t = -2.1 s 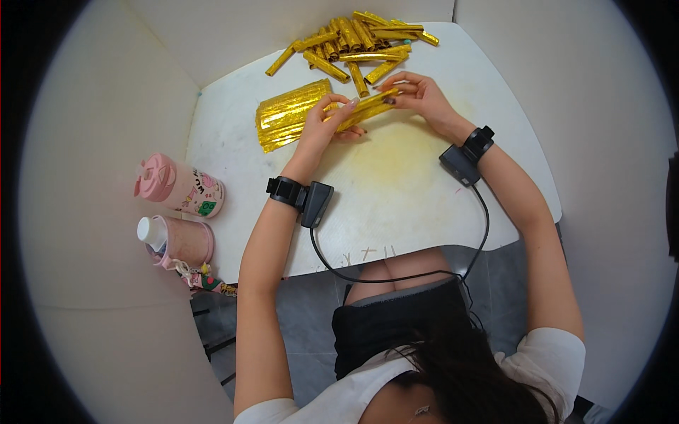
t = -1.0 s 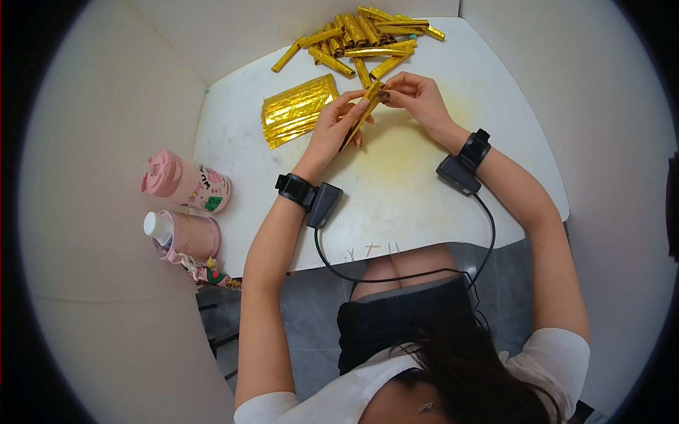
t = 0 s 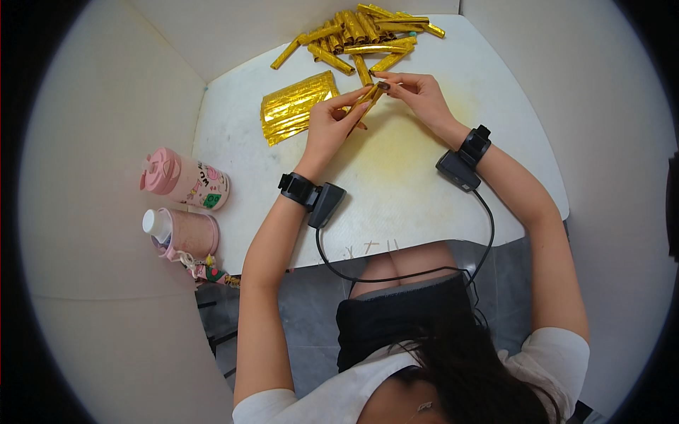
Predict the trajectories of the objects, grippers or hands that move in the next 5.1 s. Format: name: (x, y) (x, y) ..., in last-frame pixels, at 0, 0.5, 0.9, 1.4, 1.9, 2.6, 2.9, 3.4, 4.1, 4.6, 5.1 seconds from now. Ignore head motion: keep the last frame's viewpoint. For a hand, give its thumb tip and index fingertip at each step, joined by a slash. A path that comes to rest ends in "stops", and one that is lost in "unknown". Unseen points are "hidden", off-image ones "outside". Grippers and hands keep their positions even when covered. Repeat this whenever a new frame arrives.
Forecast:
folded gold foil paper tube: (363, 106) (368, 98) (362, 98) (376, 83) (372, 81) (362, 83) (362, 82) (366, 79) (364, 75) (372, 84) (375, 91)
left hand: (368, 105)/(370, 88) (368, 101)/(364, 91) (367, 104)/(361, 92) (355, 102)/(354, 93) (338, 90)/(326, 89) (327, 87)/(320, 87) (326, 85)/(324, 86) (332, 85)/(333, 87) (333, 83)/(327, 72) (338, 87)/(338, 82) (338, 91)/(343, 89)
right hand: (387, 85)/(381, 85) (392, 76)/(389, 78) (391, 78)/(386, 80) (407, 65)/(401, 68) (403, 69)/(398, 66) (398, 78)/(392, 69) (399, 78)/(393, 70) (403, 72)/(397, 68) (404, 71)/(398, 71) (403, 71)/(398, 73) (401, 80)/(394, 77)

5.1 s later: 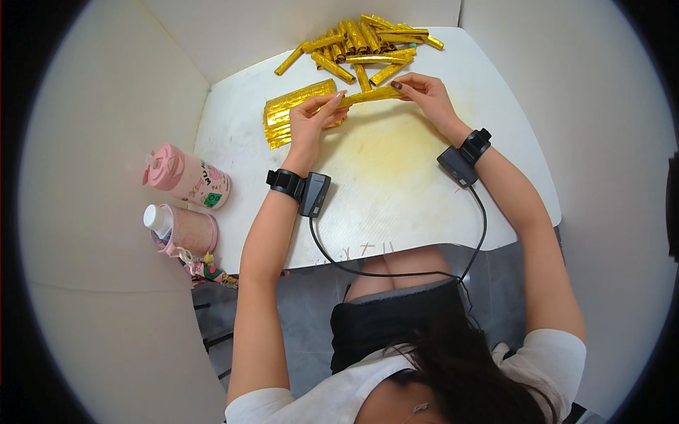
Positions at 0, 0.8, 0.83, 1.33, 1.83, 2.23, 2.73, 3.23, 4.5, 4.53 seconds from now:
folded gold foil paper tube: (370, 95) (319, 45) (314, 44) (306, 77) stops
gold foil sheet with tan back: (286, 111) (286, 111) (286, 111) (291, 111) (274, 105) (353, 100) (368, 99) (365, 108) (371, 116) (372, 118)
left hand: (337, 97)/(342, 95) (307, 87)/(316, 83) (307, 87)/(314, 83) (329, 109)/(310, 94) (304, 91)/(297, 88) (322, 88)/(339, 83) (343, 94)/(354, 90) (328, 87)/(351, 82) (343, 95)/(349, 94) (341, 94)/(349, 93)
right hand: (397, 87)/(391, 84) (411, 80)/(405, 64) (409, 82)/(401, 66) (397, 99)/(385, 92) (395, 101)/(382, 95) (386, 103)/(380, 76) (400, 89)/(395, 78) (397, 98)/(392, 92) (396, 93)/(390, 79) (396, 93)/(390, 81)

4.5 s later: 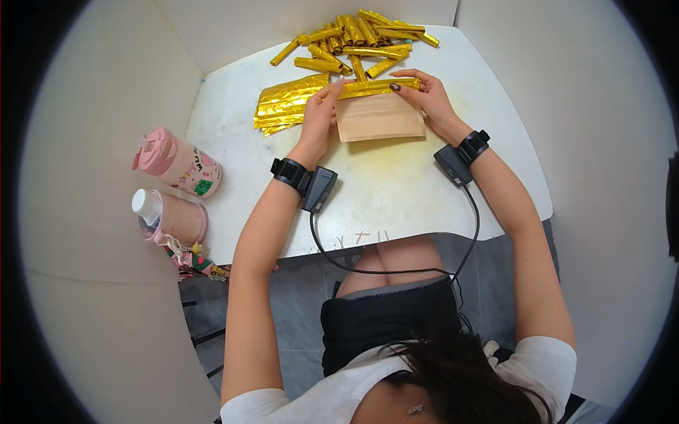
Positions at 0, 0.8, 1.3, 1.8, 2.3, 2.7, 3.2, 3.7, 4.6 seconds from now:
gold foil sheet with tan back: (380, 110) (383, 117) (373, 87) (373, 93) (379, 99) (373, 102) (377, 117) (379, 131) (376, 135)
left hand: (343, 86)/(350, 85) (362, 100)/(362, 96) (347, 90)/(343, 90) (369, 102)/(352, 82) (370, 109)/(351, 69) (364, 110)/(366, 92) (365, 112)/(365, 89) (357, 102)/(353, 91) (355, 98)/(356, 99)
right hand: (396, 89)/(391, 76) (396, 92)/(391, 78) (402, 80)/(401, 63) (390, 92)/(395, 89) (387, 105)/(384, 79) (387, 119)/(379, 74) (390, 94)/(382, 80) (388, 99)/(378, 90) (385, 95)/(380, 92)

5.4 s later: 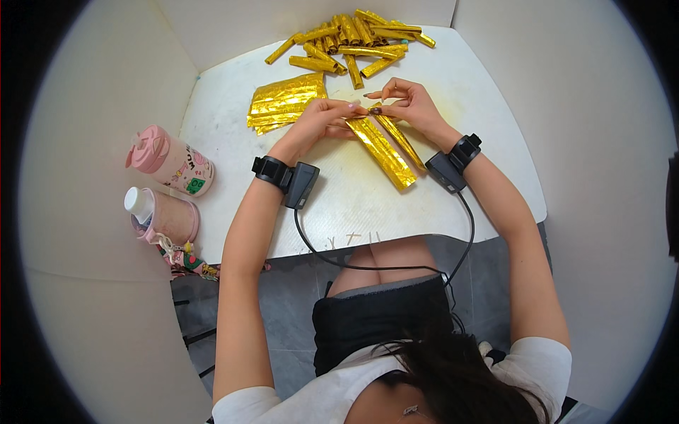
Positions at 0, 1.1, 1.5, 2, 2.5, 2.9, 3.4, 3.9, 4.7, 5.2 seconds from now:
gold foil sheet with tan back: (386, 148) (354, 122) (372, 86) (370, 74) (359, 65) (353, 78) (362, 67) (348, 77) (349, 86) (350, 88)
left hand: (356, 109)/(367, 110) (325, 105)/(333, 96) (332, 96)/(332, 81) (360, 102)/(358, 99) (356, 98)/(353, 96) (372, 104)/(345, 90) (325, 73)/(322, 80) (312, 80)/(303, 78) (317, 87)/(302, 57) (316, 86)/(315, 69)
right hand: (381, 108)/(384, 100) (390, 147)/(372, 143) (385, 108)/(371, 98) (382, 100)/(367, 92) (386, 91)/(379, 91) (390, 84)/(400, 83) (393, 83)/(404, 84) (378, 95)/(385, 77) (382, 101)/(376, 75) (381, 103)/(372, 78)

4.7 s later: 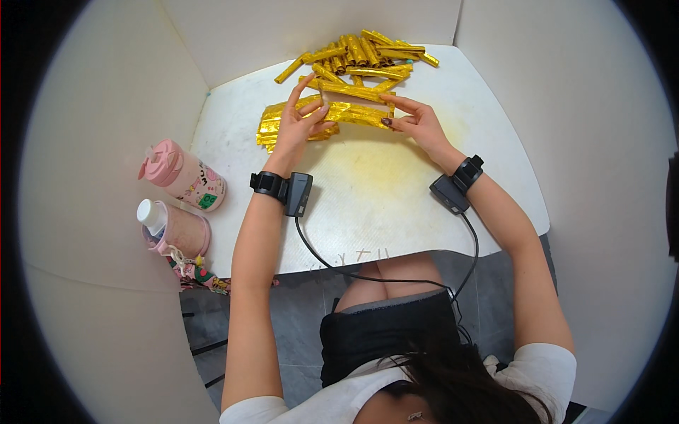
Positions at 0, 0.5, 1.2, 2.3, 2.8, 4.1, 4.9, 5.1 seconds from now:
gold foil sheet with tan back: (358, 107) (358, 109) (358, 111) (358, 114) (360, 117) stops
left hand: (328, 108)/(313, 77) (326, 106)/(325, 89) (330, 110)/(320, 95) (326, 102)/(325, 92) (322, 103)/(317, 95) (336, 119)/(342, 111) (336, 121)/(338, 106) (335, 120)/(333, 97)
right hand: (389, 122)/(383, 96) (388, 124)/(380, 99) (389, 129)/(383, 100) (389, 118)/(382, 100) (391, 117)/(380, 102) (399, 117)/(388, 110) stops

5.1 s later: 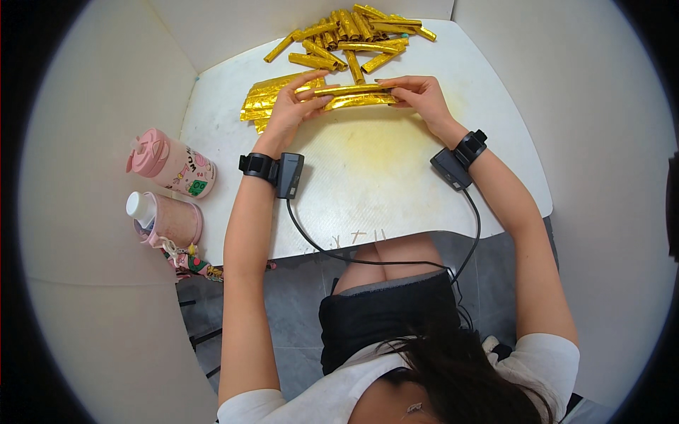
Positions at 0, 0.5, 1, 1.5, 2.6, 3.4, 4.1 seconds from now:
gold foil sheet with tan back: (356, 96) (366, 104) (360, 101) (364, 105) (364, 109) (367, 93) (360, 99)
left hand: (328, 95)/(325, 73) (368, 113)/(370, 116) (361, 101)/(362, 94) (364, 98)/(370, 88) (368, 105)/(373, 91) (366, 95)/(359, 91) (361, 99)/(361, 89)

